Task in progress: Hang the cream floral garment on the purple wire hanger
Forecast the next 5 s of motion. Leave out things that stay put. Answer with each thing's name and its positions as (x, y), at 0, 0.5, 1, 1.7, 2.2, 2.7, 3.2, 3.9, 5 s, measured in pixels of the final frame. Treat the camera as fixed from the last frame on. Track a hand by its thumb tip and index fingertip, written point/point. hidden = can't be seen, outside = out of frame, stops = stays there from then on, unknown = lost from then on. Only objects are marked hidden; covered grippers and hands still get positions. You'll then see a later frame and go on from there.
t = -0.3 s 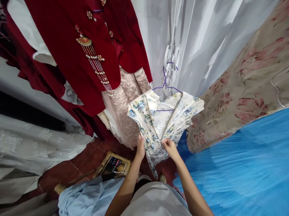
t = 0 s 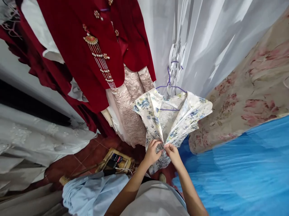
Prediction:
cream floral garment: (168, 123) (167, 122) (159, 121) (154, 114) (168, 131) (178, 157) (180, 132) (165, 118) (140, 139)
purple wire hanger: (169, 93) (169, 93) (169, 93) (169, 93) (169, 93) (169, 93) (169, 93) (163, 90) hidden
left hand: (161, 149)/(161, 145) (162, 148)/(161, 149) (155, 118)/(158, 111) (135, 79)/(137, 85) (148, 117)/(153, 123) (168, 151)/(166, 153) (149, 132)/(149, 132) (136, 96)/(141, 91) unknown
right hand: (163, 147)/(166, 153) (164, 127)/(164, 135) (163, 100)/(164, 106) (156, 122)/(157, 127) (153, 136)/(156, 132) (193, 143)/(196, 147) (200, 102)/(201, 102) (187, 107)/(189, 109) (139, 170)/(126, 142)

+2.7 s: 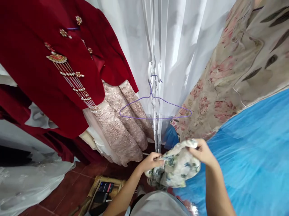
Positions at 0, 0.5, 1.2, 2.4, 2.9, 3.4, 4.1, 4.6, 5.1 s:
cream floral garment: (175, 165) (172, 139) (154, 127) (133, 161) (147, 140) (148, 132) (151, 126) (151, 127) (148, 131)
purple wire hanger: (153, 105) (153, 105) (149, 101) hidden hidden (151, 103) (149, 100) stops
left hand: (165, 162)/(163, 163) (141, 147)/(141, 146) (121, 110)/(126, 103) unknown
right hand: (186, 147)/(189, 151) (183, 107)/(184, 107) (174, 114)/(175, 115) (138, 203)/(117, 170) (171, 173)/(158, 165) (151, 139)/(154, 139) (145, 135)/(148, 144) (148, 104)/(148, 110) (149, 111)/(151, 118)

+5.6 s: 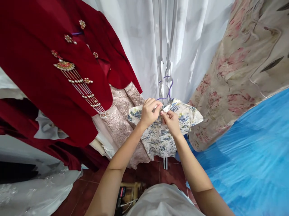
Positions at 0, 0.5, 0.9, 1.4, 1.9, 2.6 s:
cream floral garment: (163, 129) (156, 123) (161, 130) (169, 162) (181, 148) (173, 138)
left hand: (161, 104)/(161, 108) (137, 94)/(137, 96) (132, 116)/(132, 118) (173, 156)/(174, 151) (170, 155)/(167, 144) (155, 148)/(153, 148)
right hand: (161, 110)/(163, 116) (159, 129)/(162, 134) (157, 134)/(159, 133) (180, 146)/(178, 148) (188, 108)/(188, 111) (184, 110)/(185, 114)

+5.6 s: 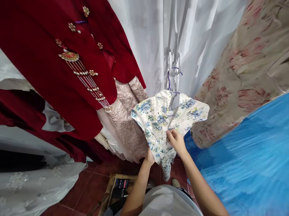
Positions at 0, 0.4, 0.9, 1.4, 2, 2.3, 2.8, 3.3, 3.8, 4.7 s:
cream floral garment: (165, 123) (164, 122) (167, 125) (172, 129) (165, 121) (176, 122) (181, 129) (192, 166) (177, 161) (168, 132)
left hand: (149, 140)/(158, 138) (161, 142)/(161, 140) (167, 147)/(168, 149) (168, 103)/(169, 104) (128, 101)/(132, 103) (145, 124)/(148, 123) (162, 139)/(164, 138) (192, 159)/(188, 143) (176, 154)/(172, 155) (147, 121)/(145, 120)
right hand: (167, 132)/(168, 137) (161, 140)/(163, 147) (169, 101)/(169, 108) (170, 107)/(171, 114) (160, 132)/(162, 137) (163, 133)/(165, 125) (169, 149)/(163, 139) (194, 160)/(204, 159) (181, 159)/(181, 152) (200, 122)/(202, 124)

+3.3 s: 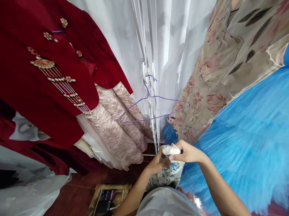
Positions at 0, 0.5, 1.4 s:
cream floral garment: (168, 168) (155, 164) (148, 136)
left hand: (170, 161)/(169, 146) (156, 157)/(152, 158) (127, 126)/(127, 124)
right hand: (168, 162)/(178, 160) (158, 162)/(160, 155) (176, 125)/(178, 126)

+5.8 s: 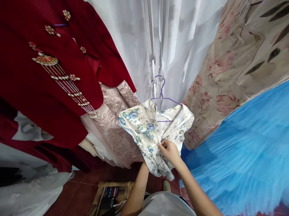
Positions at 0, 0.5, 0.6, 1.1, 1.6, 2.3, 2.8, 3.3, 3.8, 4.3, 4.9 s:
cream floral garment: (154, 133) (157, 132) (157, 132) (158, 130) (155, 137) (150, 126) (161, 155) (173, 164) (183, 159) (178, 137) (153, 125)
right hand: (158, 144)/(161, 147) (163, 148)/(167, 154) (162, 148)/(166, 155) (161, 126)/(162, 134) (157, 110)/(163, 119) (152, 137)/(157, 144) (154, 148)/(158, 137) (179, 144)/(174, 144) (191, 136)/(185, 134) unknown

